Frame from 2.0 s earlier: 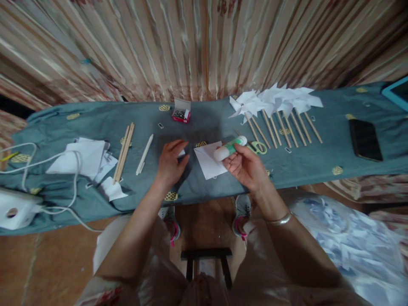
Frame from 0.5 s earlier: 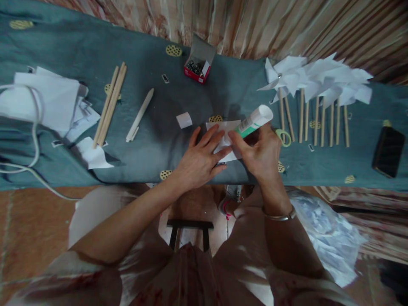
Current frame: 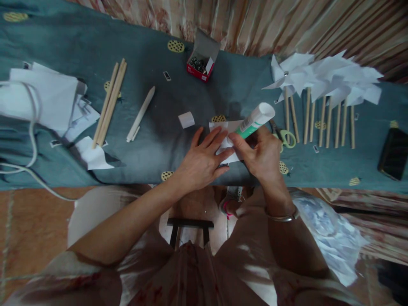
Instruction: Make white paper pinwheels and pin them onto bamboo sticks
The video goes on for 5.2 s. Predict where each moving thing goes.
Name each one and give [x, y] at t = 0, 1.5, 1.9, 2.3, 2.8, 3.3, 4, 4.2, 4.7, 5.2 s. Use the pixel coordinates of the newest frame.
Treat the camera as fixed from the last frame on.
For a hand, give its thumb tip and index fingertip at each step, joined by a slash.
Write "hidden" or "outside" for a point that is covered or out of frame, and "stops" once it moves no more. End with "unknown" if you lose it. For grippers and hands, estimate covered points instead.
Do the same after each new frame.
white and green glue stick: [253, 122] [247, 126] [247, 129] [250, 132] [253, 131] [255, 128] [247, 128] [247, 129] [253, 130] [255, 126]
right hand: [232, 134]/[239, 136] [225, 138]/[235, 139] [226, 141]/[236, 142] [228, 143]/[237, 144] [231, 142]/[241, 146] [231, 138]/[240, 141] [224, 139]/[234, 141] [225, 141]/[235, 142] [229, 142]/[238, 143] [231, 138]/[241, 141]

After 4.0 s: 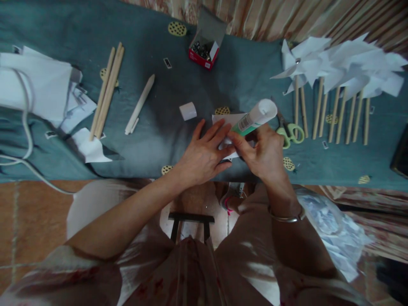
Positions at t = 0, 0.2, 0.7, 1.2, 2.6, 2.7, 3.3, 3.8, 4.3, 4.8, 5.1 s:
white and green glue stick: [254, 120] [254, 121] [260, 123] [263, 118] [308, 112] [314, 114] [307, 117] [283, 120] [269, 122] [266, 124] [257, 124]
white glue stick cap: [188, 110] [188, 110] [188, 110] [188, 110] [188, 110] [188, 110] [188, 111] [222, 123] [224, 127] stops
left hand: [230, 163]/[235, 148] [229, 164]/[235, 148] [230, 165]/[237, 148] [228, 164]/[236, 149] [228, 163]/[236, 149] [230, 163]/[236, 148] [195, 118]/[195, 105] [229, 133]/[227, 118] [233, 136]/[231, 119] [234, 141]/[233, 121] [235, 139]/[233, 120]
right hand: [228, 132]/[238, 135] [229, 134]/[239, 136] [234, 135]/[242, 137] [236, 131]/[246, 135] [281, 113]/[273, 126] [296, 110]/[284, 122] [300, 114]/[287, 123] [279, 123]/[265, 125] [270, 123]/[259, 125] [264, 126]/[254, 126] [252, 126]/[244, 128]

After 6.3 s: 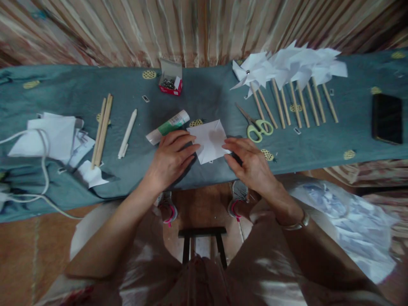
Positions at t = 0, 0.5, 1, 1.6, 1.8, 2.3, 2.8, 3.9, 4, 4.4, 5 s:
left hand: [195, 155]/[201, 149] [199, 155]/[203, 151] [203, 158]/[206, 154] [203, 154]/[204, 151] [204, 151]/[206, 150] [210, 163]/[211, 164] [210, 160]/[211, 156] [208, 156]/[209, 158] [208, 156]/[209, 158] [207, 156]/[209, 158] [208, 159]/[210, 158]
right hand: [227, 155]/[220, 149] [230, 155]/[224, 148] [215, 167]/[218, 156] [219, 162]/[218, 152] [220, 161]/[219, 152] [215, 163]/[214, 164] [214, 156]/[213, 159] [214, 158]/[215, 162] [215, 157]/[216, 161] [217, 157]/[208, 152] [215, 161]/[202, 151]

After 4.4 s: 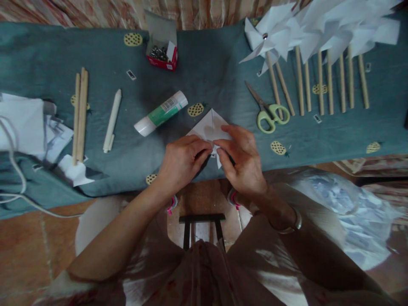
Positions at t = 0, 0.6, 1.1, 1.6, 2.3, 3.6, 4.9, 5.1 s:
white pinwheel paper square: [212, 133] [210, 130] [211, 132] [211, 135] [210, 135] [215, 144] stops
left hand: [209, 150]/[211, 152] [210, 154]/[212, 152] [209, 153]/[211, 152] [198, 146]/[202, 144] [219, 158]/[217, 156] [217, 171]/[219, 167] stops
right hand: [221, 151]/[210, 145] [217, 155]/[202, 144] [222, 154]/[208, 136] [239, 145]/[227, 130] [240, 147]/[229, 138] [224, 155]/[222, 160] [223, 156]/[218, 155] [223, 157]/[215, 156]

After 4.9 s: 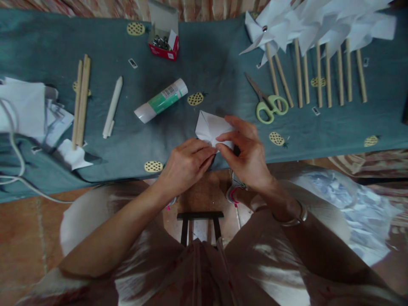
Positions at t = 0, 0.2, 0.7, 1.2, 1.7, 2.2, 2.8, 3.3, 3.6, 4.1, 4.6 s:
white pinwheel paper square: [212, 132] [212, 131] [213, 130] [212, 127] [217, 131] [214, 135] [212, 134] [216, 138] stops
left hand: [213, 156]/[217, 153] [213, 156]/[217, 153] [212, 156]/[216, 153] [212, 154]/[216, 153] [208, 149]/[210, 147] [206, 151]/[209, 147] [213, 156]/[211, 157] [211, 159]/[209, 159] [209, 162]/[208, 162] [211, 165]/[215, 159] [213, 166]/[217, 162]
right hand: [222, 144]/[217, 144] [221, 145]/[213, 144] [220, 148]/[209, 148] [221, 150]/[208, 145] [237, 132]/[227, 116] [238, 138]/[227, 130] [240, 150]/[227, 140] [230, 155]/[228, 152] [228, 155]/[227, 154] [221, 150]/[220, 153] [219, 149]/[217, 154]

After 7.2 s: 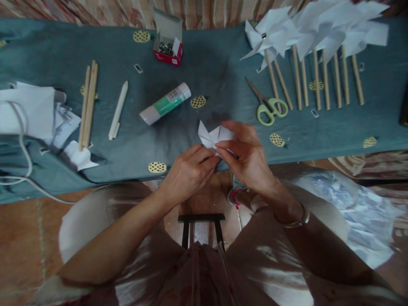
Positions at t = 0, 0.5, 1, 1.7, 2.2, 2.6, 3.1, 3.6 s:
left hand: [217, 163]/[219, 161] [217, 163]/[219, 161] [217, 162]/[218, 160] [217, 160]/[220, 156] [206, 148]/[208, 147] [220, 165]/[218, 159] [217, 161]/[216, 161] [218, 167]/[218, 165]
right hand: [220, 148]/[216, 150] [225, 157]/[214, 151] [224, 156]/[209, 149] [240, 149]/[226, 139] [243, 142]/[233, 129] [242, 146]/[231, 135] [237, 159]/[231, 147] [230, 155]/[229, 155]

